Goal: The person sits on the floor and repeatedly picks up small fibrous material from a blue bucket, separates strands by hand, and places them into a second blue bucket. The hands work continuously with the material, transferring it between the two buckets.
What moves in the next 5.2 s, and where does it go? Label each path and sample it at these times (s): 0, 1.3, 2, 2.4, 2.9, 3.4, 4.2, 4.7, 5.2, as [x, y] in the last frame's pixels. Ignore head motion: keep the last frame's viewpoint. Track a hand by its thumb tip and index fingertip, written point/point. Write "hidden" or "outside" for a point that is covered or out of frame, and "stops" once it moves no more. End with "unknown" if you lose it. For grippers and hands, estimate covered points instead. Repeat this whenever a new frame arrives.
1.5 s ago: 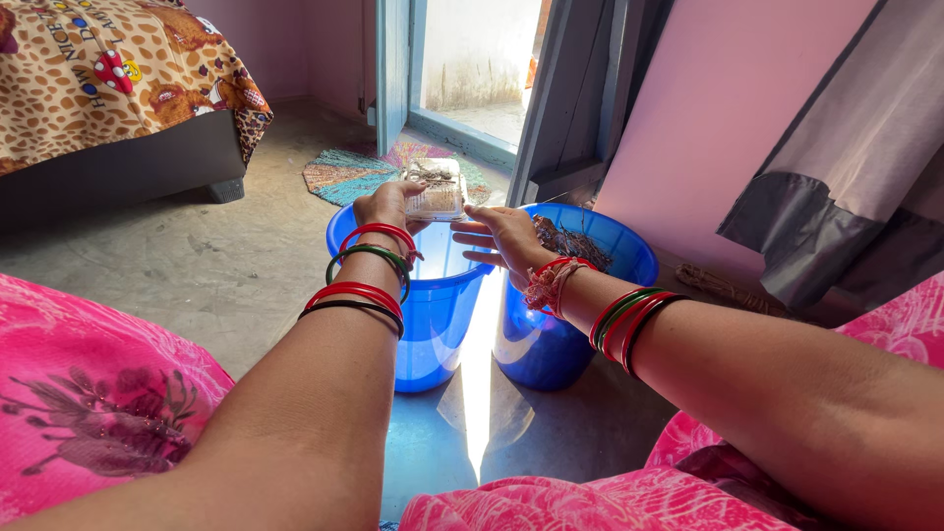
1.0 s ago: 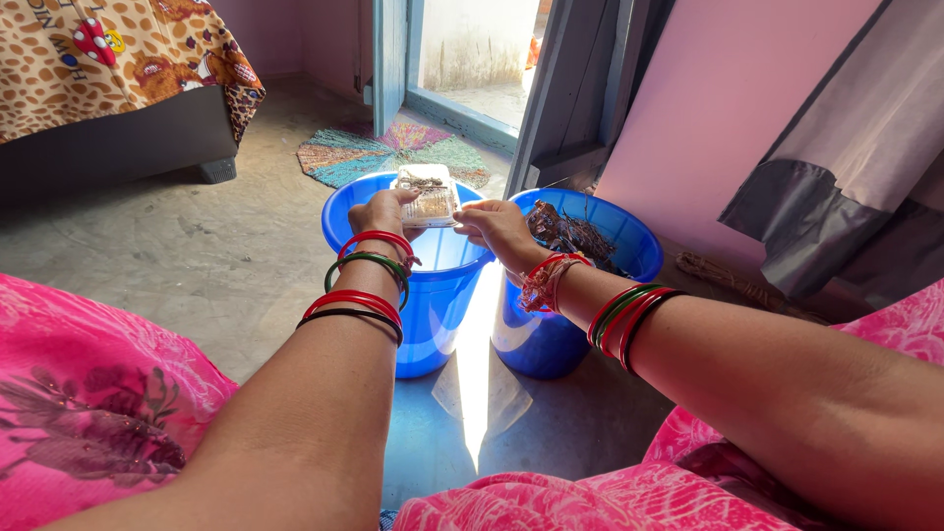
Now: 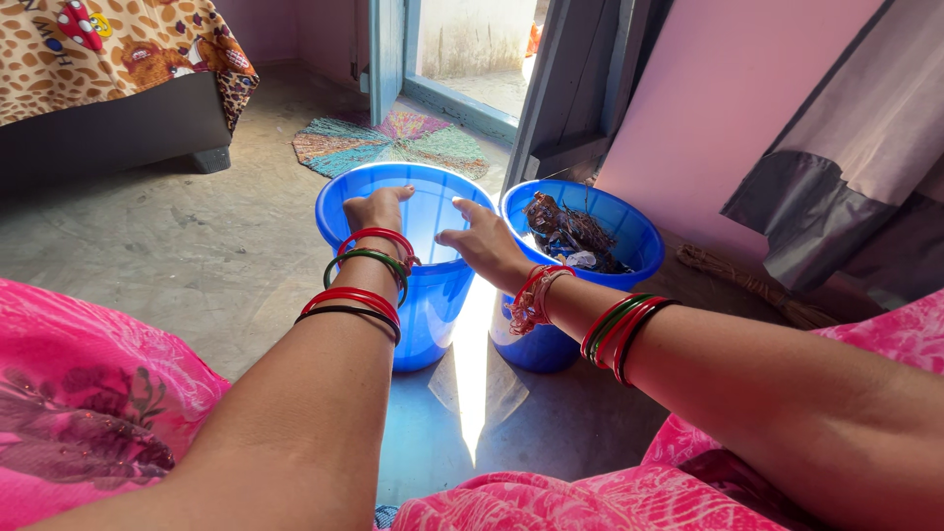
left hand: [410, 189]/[384, 201] [414, 192]/[399, 198] [422, 186]/[385, 185] [439, 176]/[394, 167] [461, 170]/[424, 159] [514, 189]/[480, 167] [548, 238]/[558, 224] [551, 256]/[561, 259] [554, 254]/[548, 251]
right hand: [438, 239]/[462, 201] [432, 242]/[449, 203] [433, 243]/[447, 205] [438, 225]/[446, 191] [468, 213]/[476, 189] [515, 214]/[517, 194] [583, 217]/[572, 209] [594, 221]/[581, 209] [595, 218]/[579, 210]

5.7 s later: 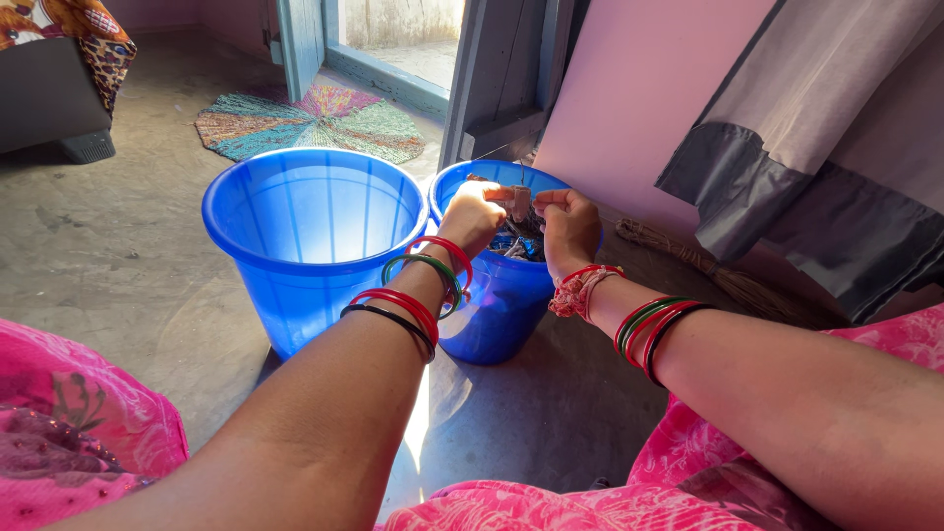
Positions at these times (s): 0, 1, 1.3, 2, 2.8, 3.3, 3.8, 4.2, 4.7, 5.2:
small brown cardboard scrap: [519, 204] [506, 193] [501, 184] [473, 192] [452, 189] [431, 186] [388, 193] hidden hidden hidden
left hand: [498, 216]/[513, 196] [504, 212]/[509, 190] [500, 199]/[500, 183] [456, 204]/[461, 193] [432, 201]/[437, 191] [414, 202]/[420, 192] [377, 207]/[383, 208] [347, 207]/[366, 214] [360, 196]/[368, 211] [413, 182]/[379, 177]
right hand: [551, 208]/[538, 200] [523, 198]/[518, 210] [533, 193]/[522, 207] [497, 203]/[494, 204] [474, 213]/[464, 216] [460, 191]/[453, 189] [408, 194]/[403, 193] [378, 219]/[379, 209] [388, 223]/[397, 209] [404, 217]/[418, 210]

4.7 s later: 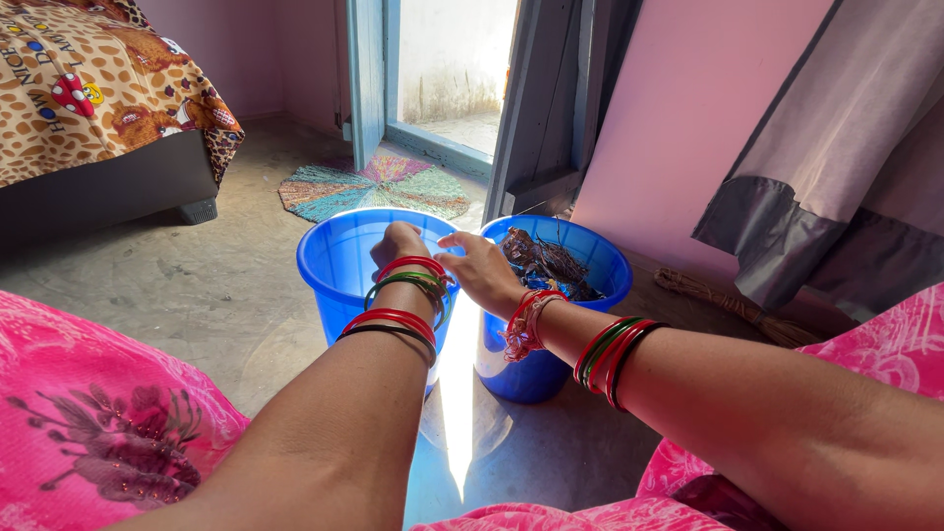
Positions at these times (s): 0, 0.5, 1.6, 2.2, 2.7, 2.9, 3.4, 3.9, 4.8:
left hand: [413, 233]/[418, 246] [456, 222]/[427, 218] [525, 258]/[524, 260] [529, 277]/[524, 275] [521, 282]/[515, 281] [521, 284]/[516, 284] [529, 274]/[525, 265] [533, 264]/[533, 260] [494, 230]/[493, 231]
right hand: [436, 255]/[443, 244] [450, 251]/[461, 245] [536, 272]/[539, 267] [535, 264]/[538, 275] [535, 263]/[538, 272] [537, 264]/[538, 271] [546, 271]/[545, 270] [551, 271]/[547, 275] [553, 272]/[560, 255]

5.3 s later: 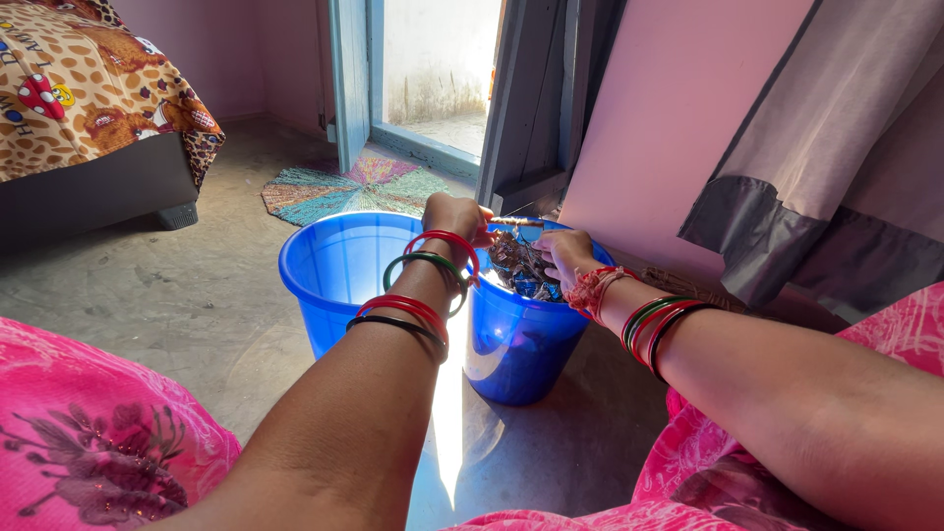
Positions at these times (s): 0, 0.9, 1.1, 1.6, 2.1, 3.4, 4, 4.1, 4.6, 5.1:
short wooden stick: [515, 221] [514, 185] [503, 187] [497, 217] [505, 226] [526, 198] [500, 172] [497, 179] [496, 232] [519, 242]
left hand: [476, 217]/[484, 212] [475, 195]/[490, 184] [471, 196]/[485, 186] [479, 227]/[486, 218] [488, 237]/[493, 232] [476, 222]/[489, 216] [476, 203]/[478, 194] [472, 208]/[478, 197] [474, 242]/[481, 235] [487, 255]/[497, 243]
right hand: [536, 241]/[535, 239] [519, 236]/[513, 235] [517, 222]/[511, 221] [527, 192]/[517, 193] [532, 180]/[510, 183] [553, 217]/[526, 222] [511, 227]/[495, 227] [511, 221]/[495, 226] [516, 219]/[508, 224] [535, 221]/[533, 221]

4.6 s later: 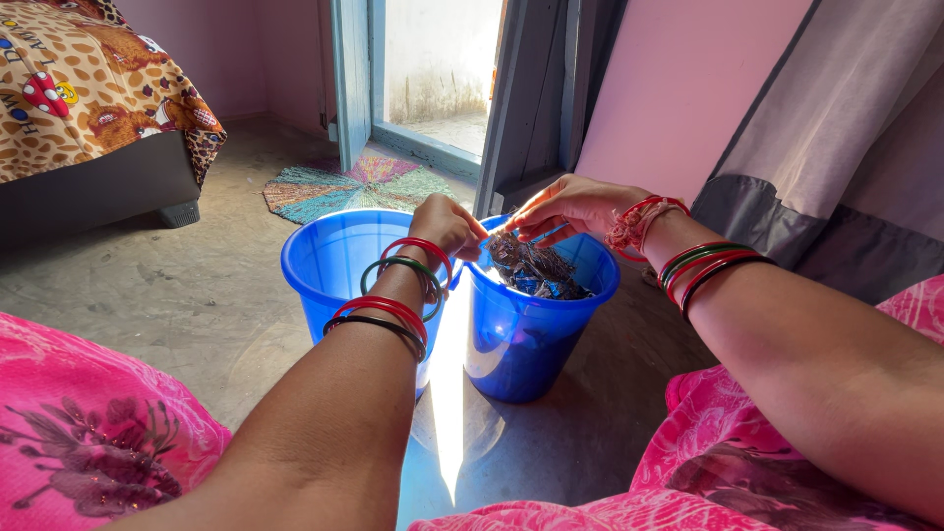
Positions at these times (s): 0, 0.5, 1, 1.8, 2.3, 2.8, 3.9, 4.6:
short wooden stick: [499, 230] [521, 240] [516, 233] [513, 198] [455, 196] [408, 204] hidden hidden
left hand: [476, 239]/[483, 233] [489, 252]/[500, 241] [479, 240]/[491, 231] [479, 215]/[486, 207] [435, 214]/[441, 206] [390, 218]/[401, 215] [387, 231]/[392, 242] [435, 227]/[431, 231]
right hand: [518, 217]/[510, 222] [538, 219]/[535, 219] [543, 219]/[537, 229] [524, 213]/[502, 225] [474, 214]/[457, 218] [432, 209]/[417, 216] [429, 231]/[413, 235] [453, 231]/[443, 232]

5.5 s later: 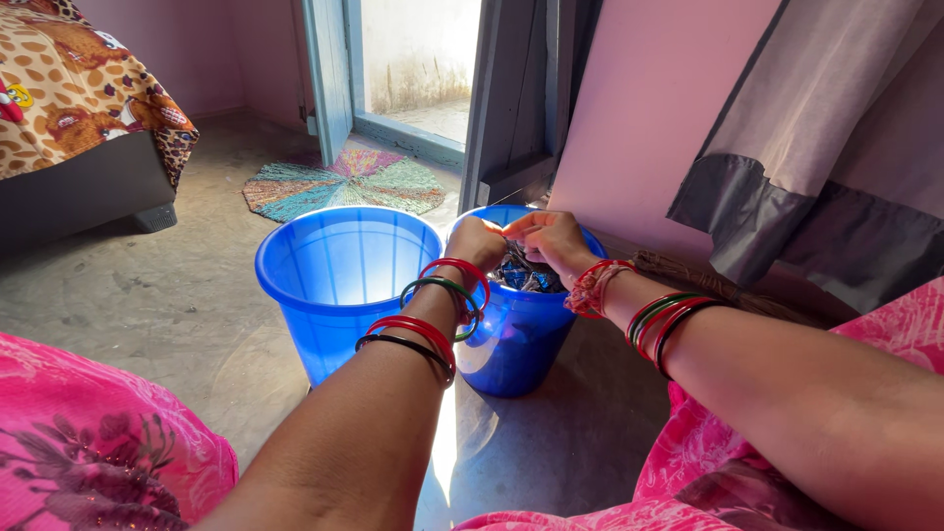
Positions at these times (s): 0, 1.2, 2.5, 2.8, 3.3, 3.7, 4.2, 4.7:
left hand: [494, 244]/[502, 241] [528, 273]/[517, 270] [509, 276]/[511, 272] [510, 275]/[509, 273] [508, 259]/[529, 264] [517, 273]/[526, 273] [509, 263]/[535, 256] [504, 252]/[521, 250]
right hand: [526, 244]/[511, 233] [534, 290]/[533, 285] [553, 233]/[547, 233] [563, 231]/[554, 229] [573, 230]/[565, 233] stops

